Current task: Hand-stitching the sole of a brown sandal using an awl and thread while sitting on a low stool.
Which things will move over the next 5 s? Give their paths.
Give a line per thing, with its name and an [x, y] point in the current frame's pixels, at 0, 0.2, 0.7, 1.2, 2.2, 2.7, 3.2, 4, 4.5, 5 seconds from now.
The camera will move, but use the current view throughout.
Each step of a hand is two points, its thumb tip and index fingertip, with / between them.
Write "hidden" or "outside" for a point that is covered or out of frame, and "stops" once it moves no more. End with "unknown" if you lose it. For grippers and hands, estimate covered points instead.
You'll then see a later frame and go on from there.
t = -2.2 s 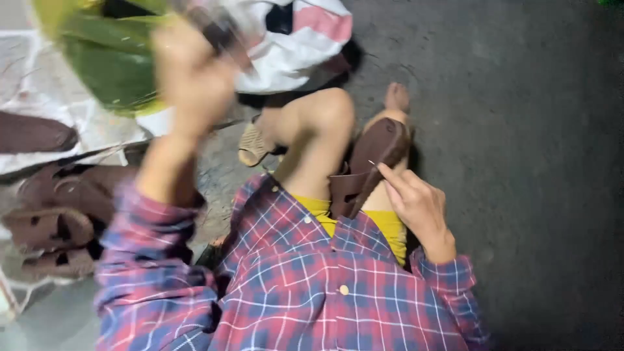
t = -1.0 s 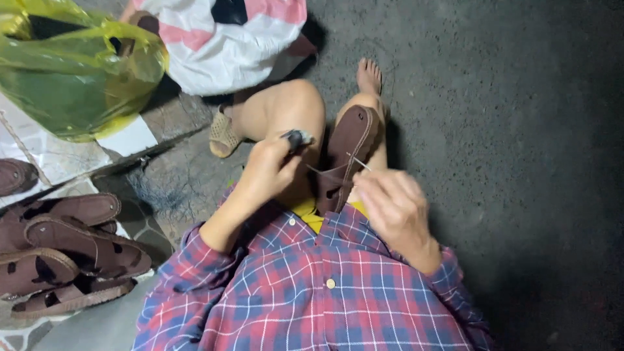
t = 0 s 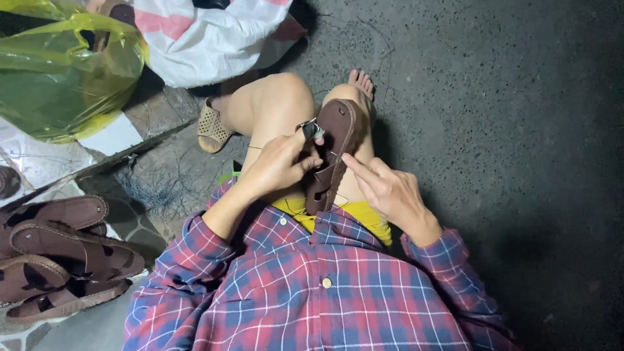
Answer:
wooden-handled awl: [355, 167] [369, 173] [386, 233] [327, 228] [388, 219] [417, 215] [560, 162] [369, 181] [383, 174] [384, 186]
dark stitching thread: [318, 160] [327, 161] [307, 158] [370, 180] [323, 180] [301, 181] [338, 140] [293, 160] [291, 155] [291, 156]
left hand: [319, 163]/[317, 133] [320, 161]/[316, 132] [210, 153]/[204, 139] [264, 120]/[245, 89] [320, 159]/[336, 163] [49, 47]/[55, 48] [284, 171]/[271, 164] [208, 102]/[216, 98] [117, 96]/[119, 93] [333, 188]/[324, 195]
right hand: [362, 175]/[343, 158] [378, 185]/[362, 171] [371, 254]/[367, 238] [303, 253]/[307, 247] [326, 241]/[362, 165] [392, 224]/[383, 212] [510, 157]/[522, 157] [341, 185]/[331, 177] [362, 179]/[359, 175] [353, 183]/[354, 175]

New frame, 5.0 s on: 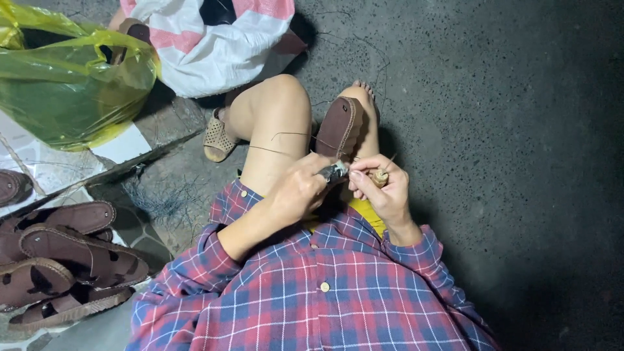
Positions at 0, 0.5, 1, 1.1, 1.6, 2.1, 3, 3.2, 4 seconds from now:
wooden-handled awl: [380, 175] [361, 170] [428, 185] [409, 196] [372, 180] [411, 190] [371, 175] [366, 175] [374, 174]
dark stitching thread: [292, 149] [319, 142] [339, 150] [339, 151] [323, 147] [356, 161] [341, 163] stops
left hand: [332, 180]/[323, 188] [293, 148]/[298, 153] [278, 137]/[280, 136] [275, 136]/[279, 135] [275, 138]/[279, 137] [290, 145]/[293, 144] [337, 162]/[338, 159] [342, 167]/[344, 162] [343, 169]/[338, 170]
right hand: [351, 173]/[351, 166] [352, 166]/[351, 163] [421, 178]/[422, 169] [398, 184]/[394, 180] [365, 180]/[360, 173] [392, 184]/[391, 178] [346, 166]/[343, 164] [343, 167]/[341, 166] [347, 169]/[348, 164]

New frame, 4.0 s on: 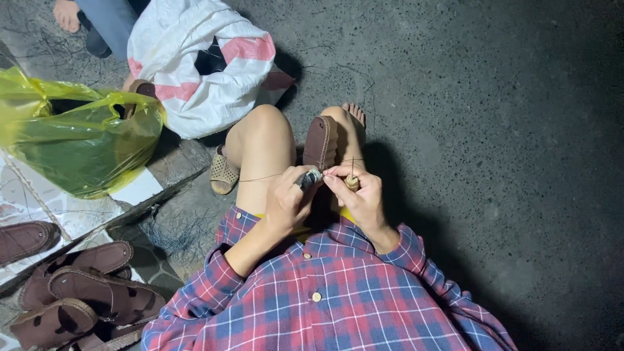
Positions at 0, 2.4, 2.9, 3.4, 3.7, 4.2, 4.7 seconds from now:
brown sandal: [319, 156] [319, 156] [319, 156] [306, 172] [310, 176] [325, 183] [318, 179]
wooden-handled awl: [352, 179] hidden hidden [328, 138] [330, 138] [348, 153] [336, 140]
dark stitching thread: [322, 174] hidden [264, 143] [267, 177] [267, 174] [248, 208] [256, 197]
left hand: [322, 178]/[318, 179] outside/[244, 16] unknown

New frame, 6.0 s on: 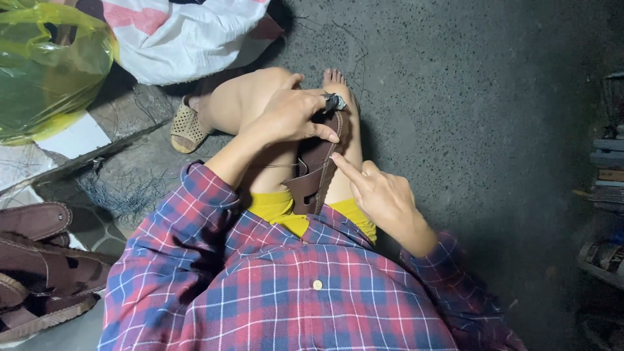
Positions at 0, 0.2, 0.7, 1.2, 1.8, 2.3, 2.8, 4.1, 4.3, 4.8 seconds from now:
wooden-handled awl: [357, 171] [358, 173] [355, 166] [345, 165] [343, 166] [346, 167] [360, 171] [339, 195] [339, 177] [408, 159]
dark stitching thread: [276, 165] [276, 165] [276, 165] [276, 165] [308, 153] [304, 153] [321, 155] [268, 149] [317, 163] [338, 159]
left hand: [334, 144]/[319, 117] [338, 142]/[323, 115] [336, 140]/[323, 114] [328, 137]/[317, 113] [293, 178]/[288, 171] [303, 163]/[298, 159] [323, 161]/[321, 137] [325, 174]/[314, 175] [315, 164]/[313, 166] [305, 158]/[303, 160]
right hand: [358, 179]/[333, 157] [356, 180]/[337, 158] [350, 172]/[333, 157] [342, 170]/[328, 158] [344, 170]/[330, 160] [344, 171]/[332, 161] [364, 175]/[344, 160] [325, 195]/[324, 183] [343, 185]/[336, 171] [414, 161]/[403, 147]

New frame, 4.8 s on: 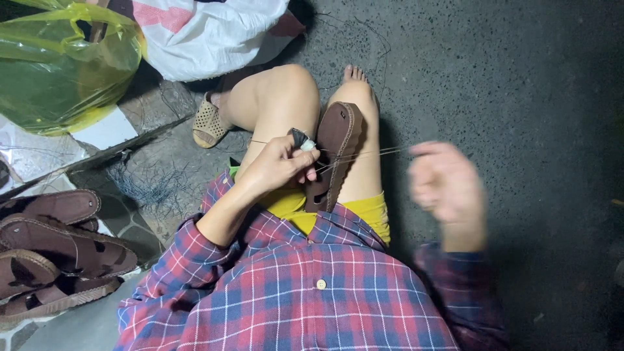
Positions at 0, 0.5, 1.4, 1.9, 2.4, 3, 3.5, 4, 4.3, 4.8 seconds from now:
wooden-handled awl: [423, 159] [403, 161] [366, 165] [367, 167] [375, 169] [364, 166] [371, 169] [361, 161] stops
dark stitching thread: [349, 157] [365, 157] [323, 125] [325, 132] [285, 123] [297, 133] [366, 135] [366, 135] [343, 132] [291, 126]
left hand: [316, 155]/[315, 157] [310, 162]/[310, 157] [323, 40]/[341, 69] [327, 55]/[338, 88] [153, 45]/[192, 60] [127, 47]/[116, 48] [348, 141]/[339, 118] [347, 140]/[344, 116] [340, 132]/[318, 125] [323, 166]/[315, 166]

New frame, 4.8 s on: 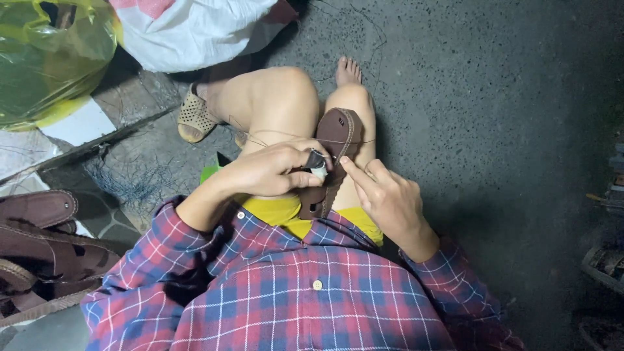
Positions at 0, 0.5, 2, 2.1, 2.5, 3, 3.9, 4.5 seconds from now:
wooden-handled awl: [359, 172] [362, 174] [352, 183] [351, 183] [384, 191] [377, 183] [365, 171] [373, 176]
dark stitching thread: [288, 137] [291, 139] [297, 140] [296, 141] [329, 152] [336, 152] [329, 141] [295, 115]
left hand: [321, 181]/[312, 180] [319, 170]/[321, 154] [329, 174]/[319, 176] [327, 170]/[318, 172] [313, 168]/[305, 168] [309, 178]/[304, 176] [297, 75]/[308, 107] [330, 166]/[326, 183]
right hand: [357, 179]/[345, 168] [360, 179]/[347, 168] [350, 186]/[348, 176] [353, 189]/[347, 180] [383, 183]/[370, 171] outside [343, 173]/[339, 169] [347, 181]/[345, 178]

